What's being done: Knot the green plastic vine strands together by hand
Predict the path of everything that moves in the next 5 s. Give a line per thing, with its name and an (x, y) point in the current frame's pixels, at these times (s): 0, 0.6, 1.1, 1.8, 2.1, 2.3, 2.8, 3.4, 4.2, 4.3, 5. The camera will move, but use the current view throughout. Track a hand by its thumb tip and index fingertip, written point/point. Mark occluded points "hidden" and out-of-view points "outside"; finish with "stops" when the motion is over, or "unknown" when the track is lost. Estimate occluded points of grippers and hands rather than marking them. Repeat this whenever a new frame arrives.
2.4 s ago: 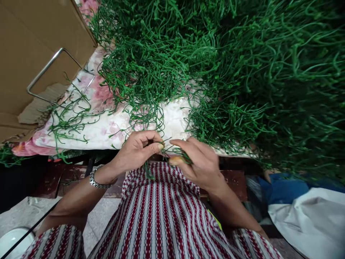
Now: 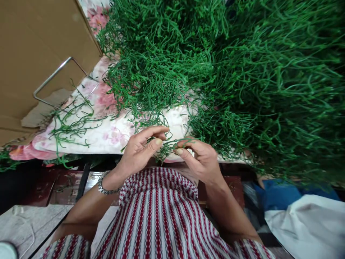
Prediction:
green plastic vine strand bunch: (167, 147) (169, 151) (168, 149) (169, 160) (165, 172) (164, 175) (162, 162) (162, 150) (161, 155) (162, 155) (160, 182)
left hand: (163, 139)/(170, 130) (169, 151)/(168, 156) (168, 151)/(168, 152) (165, 164)/(154, 171) (151, 178)/(147, 188) (153, 184)/(148, 192) (150, 167)/(136, 174) (162, 152)/(161, 152) (165, 164)/(155, 165) (165, 166)/(154, 169) (149, 179)/(135, 181)
right hand: (176, 150)/(174, 148) (178, 152)/(175, 150) (172, 157)/(171, 147) (174, 164)/(175, 170) (172, 181)/(174, 188) (173, 186)/(177, 192) (199, 168)/(195, 175) (162, 157)/(162, 154) (162, 163)/(162, 163) (162, 165)/(161, 163) (181, 192)/(188, 199)

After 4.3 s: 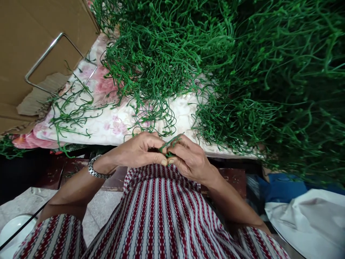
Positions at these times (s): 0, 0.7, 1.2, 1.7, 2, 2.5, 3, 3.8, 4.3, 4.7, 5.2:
green plastic vine strand bunch: (168, 148) (165, 177) (159, 139) (119, 116) (162, 154) (159, 198) outside hidden hidden hidden hidden
green plastic vine strand bunch: (147, 119) (147, 119) (147, 119) (147, 119) (147, 119) (145, 125) (128, 134) (152, 137) (164, 153) (167, 155) (166, 163)
handful of short green plastic sprigs: hidden hidden (179, 145) (192, 161) (220, 151) (188, 125) (164, 106) (195, 123) (191, 130) (191, 140) (182, 146)
left hand: (171, 160)/(159, 163) (153, 173)/(138, 175) (162, 138)/(155, 146) (137, 121)/(135, 129) (160, 152)/(154, 159) (151, 188)/(143, 195) outside/(25, 182) (63, 78)/(81, 66) (164, 130)/(169, 136) (164, 137)/(170, 138) (169, 147)/(170, 150)
right hand: (167, 159)/(166, 156) (188, 189)/(195, 195) (168, 151)/(165, 135) (182, 157)/(183, 164) (206, 149)/(200, 153) (159, 117)/(150, 112) (161, 109)/(157, 101) (174, 124)/(181, 132) (179, 127)/(178, 131) (172, 149)/(169, 132) (170, 154)/(173, 146)

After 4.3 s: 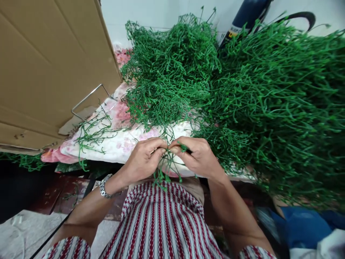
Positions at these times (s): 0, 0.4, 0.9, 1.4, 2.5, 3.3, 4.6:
green plastic vine strand bunch: (165, 165) (168, 167) (167, 174) (167, 178) (135, 191) (163, 177) (161, 178)
handful of short green plastic sprigs: (184, 149) (184, 157) (179, 162) (180, 167) (214, 184) (173, 167) (174, 168)
left hand: (166, 149)/(169, 153) (165, 154)/(169, 155) (169, 163)/(170, 165) (169, 169)/(171, 170) (152, 174)/(159, 178) (160, 166)/(164, 159) (160, 165)/(160, 168)
right hand: (176, 146)/(175, 150) (171, 162)/(169, 150) (170, 167)/(172, 162) (171, 168)/(171, 166) (197, 183)/(194, 188) (162, 172)/(163, 161) (163, 169)/(163, 165)

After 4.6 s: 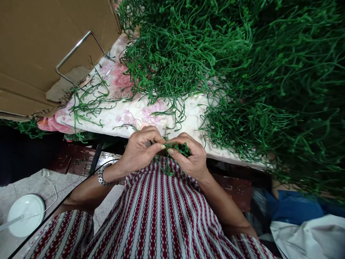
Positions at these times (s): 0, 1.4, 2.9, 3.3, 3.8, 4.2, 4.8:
green plastic vine strand bunch: (165, 158) (161, 160) (163, 158) (166, 162) (164, 170) (165, 169) (163, 182)
handful of short green plastic sprigs: (182, 149) (178, 148) (178, 147) (182, 151) (183, 156) (184, 156) (179, 169)
left hand: (165, 144)/(165, 147) (163, 146)/(168, 148) (162, 146)/(161, 152) (161, 154)/(159, 162) (166, 157)/(161, 165) (164, 155)/(163, 161) (164, 160)/(157, 170)
right hand: (169, 148)/(169, 144) (167, 148)/(167, 142) (169, 147)/(167, 145) (169, 153)/(176, 156) (171, 160)/(174, 161) (174, 156)/(169, 150) (171, 165)/(168, 167)

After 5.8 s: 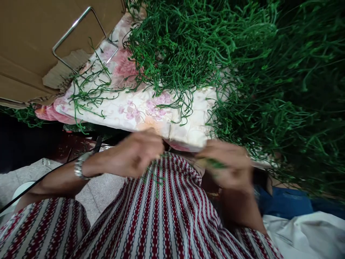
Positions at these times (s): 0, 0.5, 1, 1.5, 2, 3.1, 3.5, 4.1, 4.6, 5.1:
green plastic vine strand bunch: (155, 173) (166, 147) (160, 146) (159, 140) (159, 140) (160, 153) (158, 156) (163, 180) (166, 182) (152, 168)
handful of short green plastic sprigs: (214, 163) (217, 146) (183, 142) (215, 148) (180, 140) (174, 148) (177, 150) (174, 186) (181, 191) (186, 163)
left hand: (158, 151)/(148, 162) (168, 131)/(164, 139) (170, 133)/(169, 138) (164, 115)/(159, 121) (170, 122)/(169, 125) (162, 142)/(164, 146) (165, 146)/(160, 150) (148, 167)/(143, 176) (145, 171)/(142, 179) (158, 158)/(152, 167)
right hand: (208, 159)/(199, 164) (195, 141)/(192, 141) (166, 144)/(168, 140) (195, 144)/(196, 149) (166, 145)/(167, 133) (169, 145)/(161, 139) (172, 149)/(167, 150) (181, 177)/(176, 181) (179, 181)/(184, 189) (176, 163)/(175, 171)

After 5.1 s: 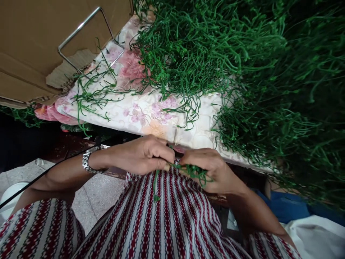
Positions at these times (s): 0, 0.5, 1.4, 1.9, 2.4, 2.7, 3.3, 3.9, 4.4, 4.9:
green plastic vine strand bunch: (161, 176) (161, 181) (168, 202) (170, 153) (170, 146) (171, 148) (171, 148) (163, 159) (162, 184) (159, 148)
handful of short green plastic sprigs: (195, 173) (186, 176) (195, 204) (202, 157) (189, 148) (185, 150) (184, 153) (181, 166) (183, 188) (187, 147)
left hand: (167, 167)/(162, 176) (168, 170)/(162, 178) (162, 194)/(152, 195) (172, 147)/(168, 153) (180, 138)/(172, 139) (180, 139)/(171, 139) (177, 142)/(171, 137) (173, 160)/(156, 165) (162, 184)/(145, 185) (170, 137)/(164, 144)
right hand: (185, 173)/(184, 181) (176, 175)/(185, 179) (189, 203)/(204, 196) (186, 156)/(187, 156) (169, 153)/(177, 133) (168, 152)/(174, 131) (170, 154)/(173, 149) (171, 161)/(173, 164) (178, 190)/(185, 193) (172, 147)/(173, 145)

